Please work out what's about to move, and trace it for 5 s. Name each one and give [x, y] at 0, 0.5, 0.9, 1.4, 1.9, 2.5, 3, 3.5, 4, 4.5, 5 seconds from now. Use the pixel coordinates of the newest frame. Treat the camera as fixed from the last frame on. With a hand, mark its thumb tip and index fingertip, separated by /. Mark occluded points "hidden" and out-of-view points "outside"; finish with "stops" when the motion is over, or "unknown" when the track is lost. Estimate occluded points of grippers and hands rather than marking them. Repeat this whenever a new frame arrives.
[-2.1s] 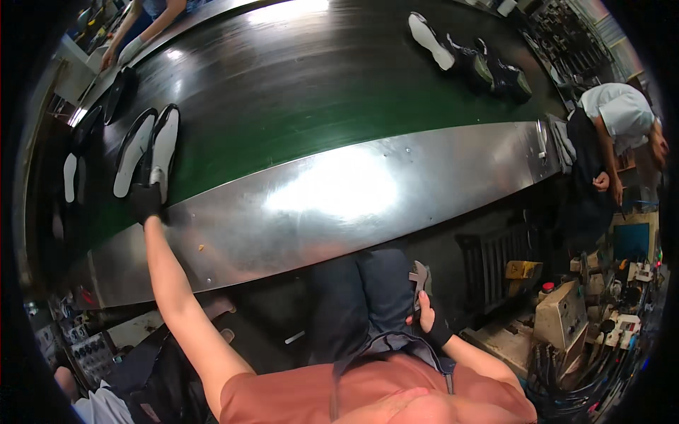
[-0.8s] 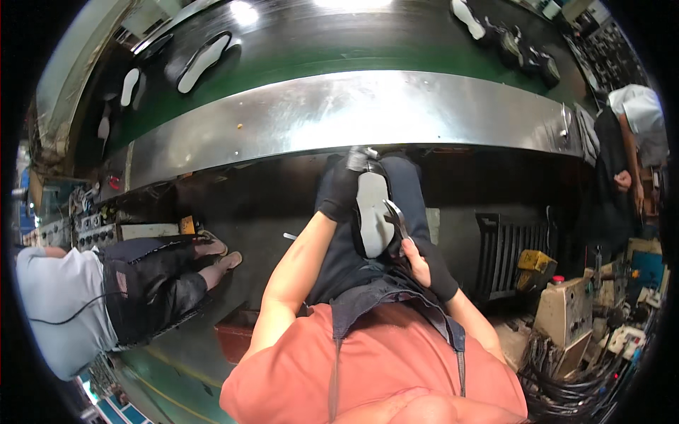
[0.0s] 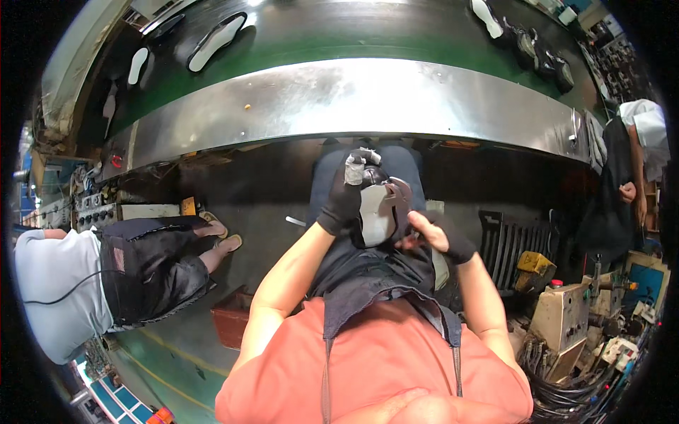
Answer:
metal lasting pliers: [398, 202] [405, 196] [403, 201] [400, 187] [388, 190] [398, 278] [398, 248] [397, 215] [396, 179] [394, 213] [405, 205]
black shoe with white insole: [377, 210] [384, 207] [385, 210] [382, 203] [378, 202] [377, 240] [382, 267] [384, 268] [383, 209] [391, 200] [390, 192]
left hand: [358, 158]/[377, 158] [375, 157]/[386, 159] [373, 160]/[383, 162] [371, 141]/[384, 149] [358, 139]/[376, 145] [344, 209]/[377, 206] [364, 244]/[390, 249] [358, 239]/[372, 218] [368, 196]/[362, 185] [395, 222]/[363, 196] [387, 192]/[362, 168]
right hand: [413, 210]/[395, 223] [420, 206]/[404, 215] [415, 206]/[399, 226] [413, 199]/[404, 222] [405, 200]/[391, 208] [395, 281]/[399, 270] [404, 310]/[415, 296] [408, 308]/[416, 293] [407, 186]/[398, 208] [411, 220]/[426, 216] [418, 212]/[427, 215]

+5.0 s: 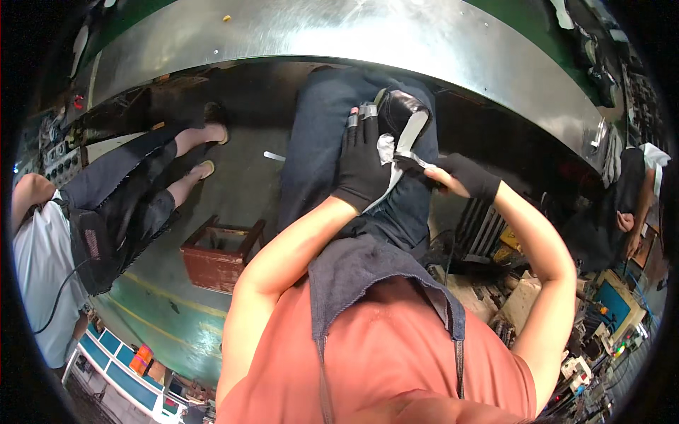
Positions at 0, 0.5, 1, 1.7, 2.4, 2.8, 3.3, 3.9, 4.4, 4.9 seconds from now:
metal lasting pliers: [412, 160] [396, 182] [418, 205] [443, 209] [389, 175] [389, 174] [373, 194] [395, 190] [375, 195] [427, 179]
black shoe with white insole: [399, 143] [400, 144] [406, 149] [320, 174] [388, 136] [377, 140] [379, 139] [389, 143] [390, 136] [369, 148]
left hand: [394, 143]/[368, 107] [391, 184]/[360, 135] [383, 192]/[356, 168] [306, 172]/[272, 114] [381, 185]/[357, 147] [358, 174]/[343, 145] [346, 149]/[345, 132] [368, 169]/[365, 137] [394, 177]/[375, 129] [383, 174]/[362, 122]
right hand: [426, 173]/[434, 177] [410, 196]/[417, 193] [425, 226]/[429, 234] [442, 230]/[443, 239] [410, 181]/[427, 169] [408, 183]/[427, 186] [391, 203]/[402, 200] [421, 210]/[441, 207] [400, 206]/[420, 193] [429, 191]/[409, 208]

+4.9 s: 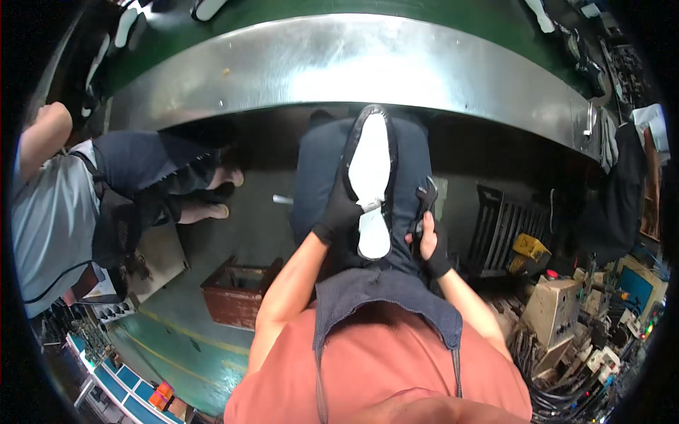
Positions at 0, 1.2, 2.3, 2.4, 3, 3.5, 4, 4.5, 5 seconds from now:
metal lasting pliers: [425, 201] [417, 197] [426, 187] [427, 188] [397, 191] [394, 163] [391, 163] [380, 179] [384, 174]
black shoe with white insole: [371, 180] outside stops
black shoe with white insole: [209, 7] [209, 7] [299, 29] [312, 50] [369, 172] [378, 173] [374, 172] [375, 178] [375, 177]
left hand: [380, 202]/[357, 157] [301, 67]/[307, 52] [232, 49]/[238, 32] [238, 56]/[243, 36] [364, 108]/[384, 124] [363, 103]/[394, 126] [366, 95]/[396, 121] [355, 102]/[388, 127] [360, 104]/[391, 121]
right hand: [428, 213]/[412, 232] [421, 206]/[412, 223] [427, 202]/[412, 208] [428, 203]/[412, 211] [408, 210]/[389, 224] [412, 179]/[382, 187] [390, 186]/[382, 193] [392, 198]/[370, 201] [399, 188]/[380, 205]

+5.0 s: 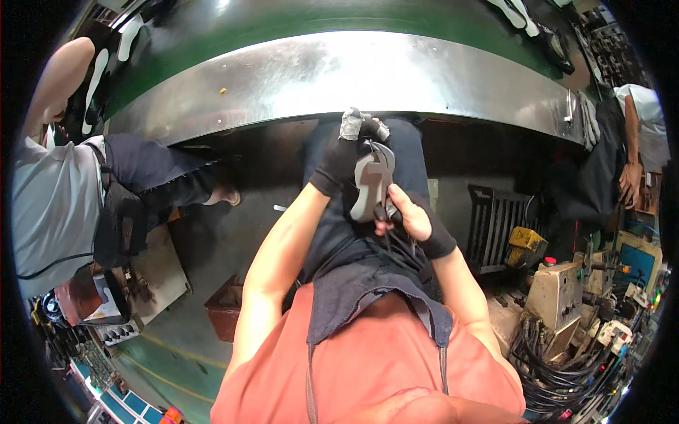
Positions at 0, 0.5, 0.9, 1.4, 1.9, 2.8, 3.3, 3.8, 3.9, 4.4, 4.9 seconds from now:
metal lasting pliers: [378, 176] [388, 264] [401, 292] [413, 273] [399, 158] [408, 181] [392, 211] [396, 226] [393, 223] [402, 228] [380, 267]
black shoe with white insole: [369, 182] [367, 214] [365, 239] [379, 225] [377, 187] [382, 163] [378, 180] stops
left hand: [351, 112]/[380, 126] [330, 173]/[380, 173] [372, 213]/[387, 210] [341, 184]/[368, 183] [373, 184]/[353, 166] [382, 174]/[360, 152] [387, 231]/[350, 196] [384, 233]/[361, 207] [369, 223]/[374, 210] [384, 215]/[372, 194] [390, 241]/[361, 196]
right hand: [393, 187]/[377, 205] [387, 260]/[384, 250] [394, 287]/[398, 270] [397, 263]/[393, 250] [412, 174]/[400, 193] [421, 188]/[437, 194] [405, 219]/[412, 220] [410, 238]/[426, 233] [404, 232]/[416, 226] [421, 239]/[435, 227] [392, 268]/[404, 250]

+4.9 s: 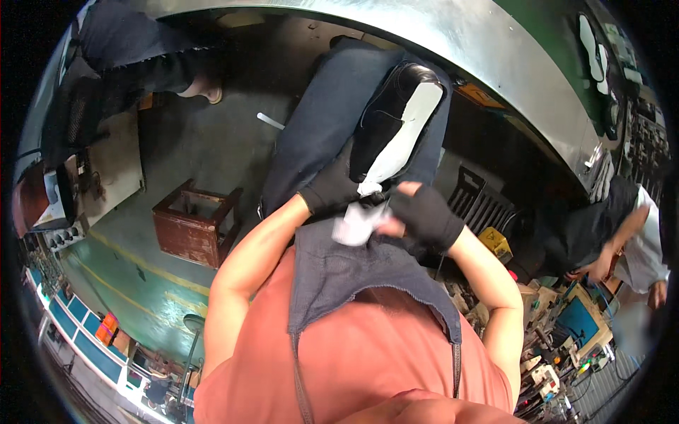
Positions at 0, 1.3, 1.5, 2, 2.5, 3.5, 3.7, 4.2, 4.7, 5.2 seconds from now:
metal lasting pliers: [363, 223] [385, 156] [388, 158] [351, 207] [415, 154] [394, 155] [449, 176] [421, 122] [430, 146] [427, 149]
black shoe with white insole: [399, 127] [387, 111] [381, 114] [378, 104] [387, 124] [392, 123] [381, 127] [388, 120] [374, 128] outside
left hand: [381, 195]/[366, 132] [371, 162]/[350, 121] [368, 152]/[353, 118] [362, 125]/[358, 100] [371, 119]/[378, 111] [392, 171]/[388, 105] [370, 119]/[372, 110] [403, 133]/[396, 100] [393, 161]/[385, 103] [535, 41]/[537, 41]
right hand: [377, 228]/[396, 212] [405, 166]/[425, 157] [406, 166]/[423, 152] [367, 212]/[387, 201] [431, 180]/[435, 186] [415, 172]/[432, 162] [456, 195]/[460, 201] [428, 147]/[433, 157] [431, 169]/[411, 183] [426, 163]/[405, 172]

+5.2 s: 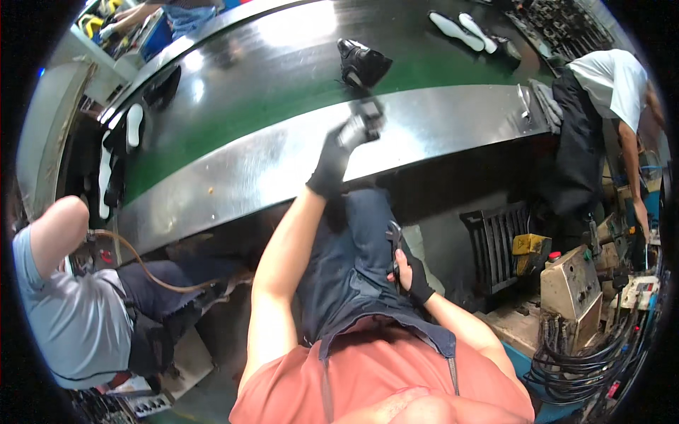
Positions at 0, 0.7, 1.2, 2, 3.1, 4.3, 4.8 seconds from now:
metal lasting pliers: [395, 240] [381, 230] [386, 228] [393, 225] [404, 233] [398, 238] [353, 228]
black shoe with white insole: hidden hidden hidden hidden [230, 91] [330, 254] [342, 245]
left hand: [368, 125]/[376, 115] [312, 236]/[339, 255] [306, 235]/[335, 255] [320, 236]/[344, 253] [213, 96]/[190, 92] [336, 234]/[327, 214] [312, 187]/[350, 195]
right hand: [398, 250]/[392, 266] [388, 241]/[379, 248] [390, 241]/[382, 255] [397, 237]/[390, 254] [403, 231]/[392, 251] [403, 255]/[396, 278] [371, 228]/[359, 247]

